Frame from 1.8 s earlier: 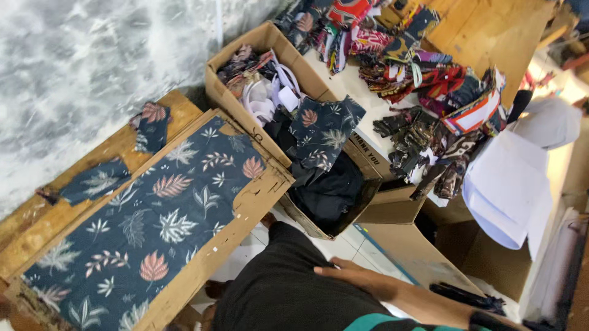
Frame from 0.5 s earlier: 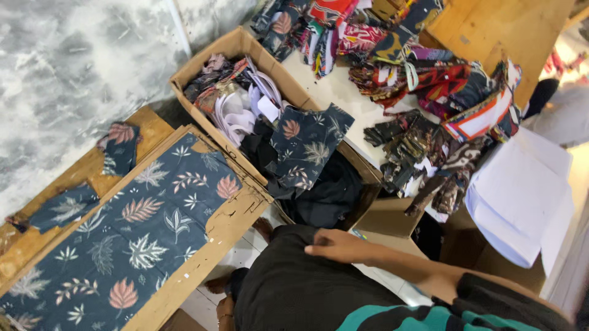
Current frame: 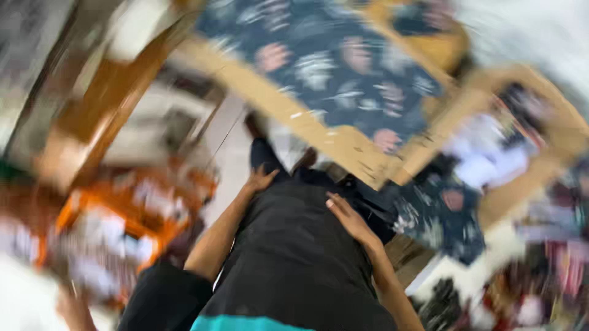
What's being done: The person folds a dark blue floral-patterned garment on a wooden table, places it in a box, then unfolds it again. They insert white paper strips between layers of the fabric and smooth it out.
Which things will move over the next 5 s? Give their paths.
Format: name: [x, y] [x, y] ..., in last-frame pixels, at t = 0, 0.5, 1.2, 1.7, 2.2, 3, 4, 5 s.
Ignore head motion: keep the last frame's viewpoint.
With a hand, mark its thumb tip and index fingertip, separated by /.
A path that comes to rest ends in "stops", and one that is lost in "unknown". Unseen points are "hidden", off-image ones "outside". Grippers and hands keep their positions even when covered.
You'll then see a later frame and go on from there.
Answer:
narrow white paper strip: hidden hidden hidden hidden hidden hidden [185, 146] [271, 165]
left hand: [281, 168]/[263, 160] [253, 194]/[233, 186] [218, 182]/[206, 180] [211, 171]/[204, 173] [210, 170]/[205, 170] [211, 168]/[207, 168] [206, 170]/[199, 171] [270, 160]/[275, 157]
right hand: [330, 205]/[329, 194] [282, 203]/[286, 199] [215, 125]/[216, 124] [188, 76]/[190, 75] [184, 60]/[188, 61] [183, 64]/[188, 65] [190, 154]/[193, 158] [263, 198]/[266, 193]

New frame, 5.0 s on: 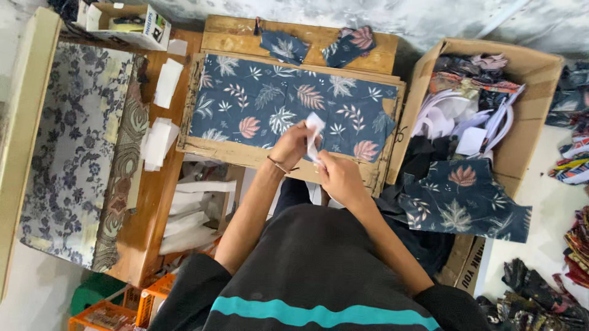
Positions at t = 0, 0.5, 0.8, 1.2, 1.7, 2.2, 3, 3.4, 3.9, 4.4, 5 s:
narrow white paper strip: [314, 133] [255, 120] [234, 108] [228, 88] [201, 62] [244, 91] [267, 117] [277, 107] [292, 86] stops
left hand: [312, 132]/[316, 129] [240, 110]/[247, 102] [238, 100]/[251, 97] [231, 60]/[254, 63] [175, 28]/[199, 26] [196, 76]/[210, 72] [214, 100]/[213, 99] [215, 89]/[212, 90] [215, 72]/[213, 70] [212, 78]/[204, 71] [211, 76]/[206, 77]
right hand: [319, 168]/[319, 161] [287, 149]/[284, 141] [255, 135]/[254, 122] [248, 105]/[255, 92] [239, 117]/[241, 121] [322, 126]/[324, 131] [339, 152]/[348, 146] [365, 140]/[367, 133] [379, 115]/[384, 112] [379, 113]/[386, 109] [382, 103]/[387, 98]

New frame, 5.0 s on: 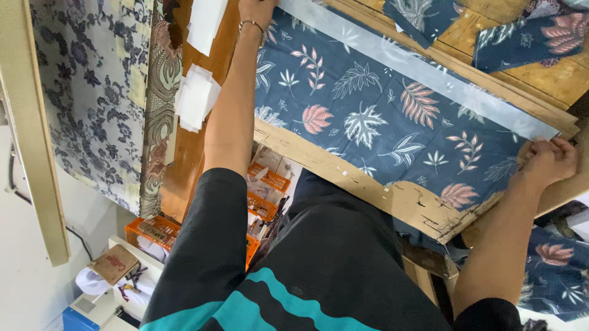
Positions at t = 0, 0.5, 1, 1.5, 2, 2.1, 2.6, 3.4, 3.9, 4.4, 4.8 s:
narrow white paper strip: [410, 66] [409, 61] [404, 65] [398, 63] [408, 63] [407, 63] [415, 68] outside stops
dark blue leaf-print fabric panel: [555, 273] [555, 273] [555, 273] [555, 273] [555, 273] [555, 273] [555, 273] [555, 273] [555, 273] [576, 301] [583, 277]
left hand: outside outside outside outside outside outside outside outside [366, 177]/[375, 157] [376, 155]/[377, 129] [446, 229]/[455, 209]
right hand: [544, 135]/[557, 133] [543, 136]/[556, 138] [533, 141]/[546, 139] [528, 139]/[544, 141] [533, 140]/[544, 142] [537, 138]/[549, 138] [550, 144]/[556, 134] [486, 148]/[512, 145] [391, 205]/[408, 200] [518, 284]/[537, 289] [513, 259]/[531, 259]

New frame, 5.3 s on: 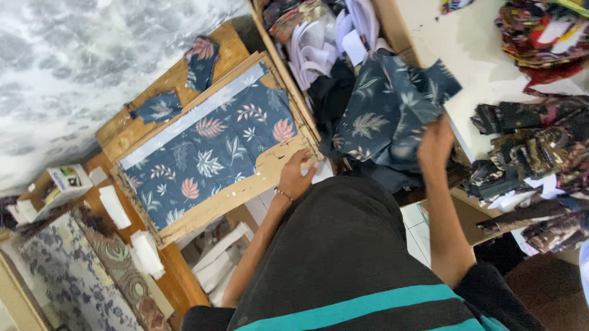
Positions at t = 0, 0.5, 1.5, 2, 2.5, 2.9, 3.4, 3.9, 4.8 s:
dark blue leaf-print fabric panel: [391, 112] [422, 119] [575, 124] [334, 86] [220, 179] [195, 246] [166, 227] [214, 192] [198, 168]
left hand: [317, 163]/[308, 149] [544, 178]/outside unknown
right hand: [434, 117]/[427, 118] [566, 174]/[552, 165] [582, 156]/outside [530, 130]/[568, 114] [442, 74]/[443, 57] [309, 99]/[295, 98] [230, 115]/[230, 112] [237, 116]/[240, 116] [213, 96]/[215, 96]

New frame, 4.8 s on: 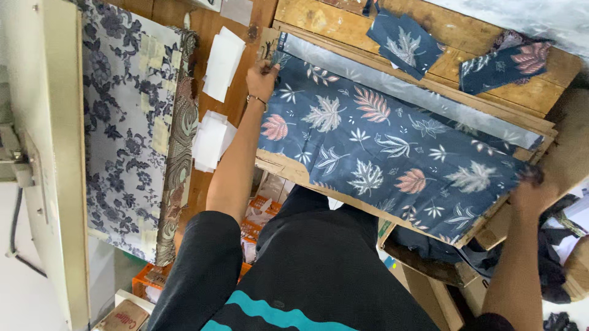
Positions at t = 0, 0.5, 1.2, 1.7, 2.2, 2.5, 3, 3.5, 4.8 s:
dark blue leaf-print fabric panel: [382, 147] [375, 149] [398, 140] stops
left hand: [278, 66]/[274, 68] [272, 70]/[268, 70] [341, 124]/[327, 104] [346, 197]/[344, 175] [333, 252]/[322, 249] [327, 266]/[321, 263] [323, 266]/[299, 261] [293, 248]/[287, 245] [292, 243]/[288, 240]
right hand: [530, 168]/[526, 165] [520, 156]/[515, 159] [459, 186]/[489, 178] [456, 246]/[482, 237] [452, 291]/[459, 283] [413, 279]/[416, 276] [274, 212]/[278, 207] [232, 154]/[237, 149] [233, 152]/[235, 145]

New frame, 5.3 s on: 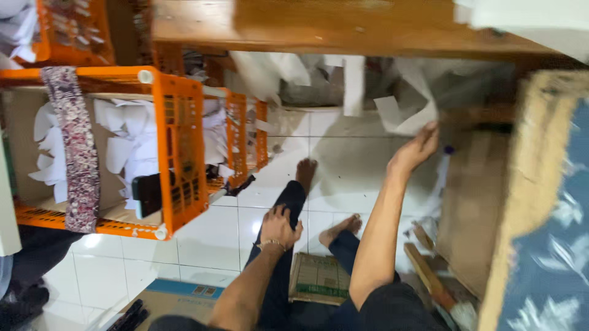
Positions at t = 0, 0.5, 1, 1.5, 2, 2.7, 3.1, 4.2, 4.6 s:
wide white paper strip: [414, 115] [390, 241] [512, 320] outside outside outside outside outside outside
left hand: [299, 222]/[287, 211] [371, 215]/[376, 232] [483, 192]/[494, 192] outside outside outside outside outside outside
right hand: [432, 127]/[423, 120] [414, 300]/[407, 298] outside outside outside outside outside outside [585, 330]/outside

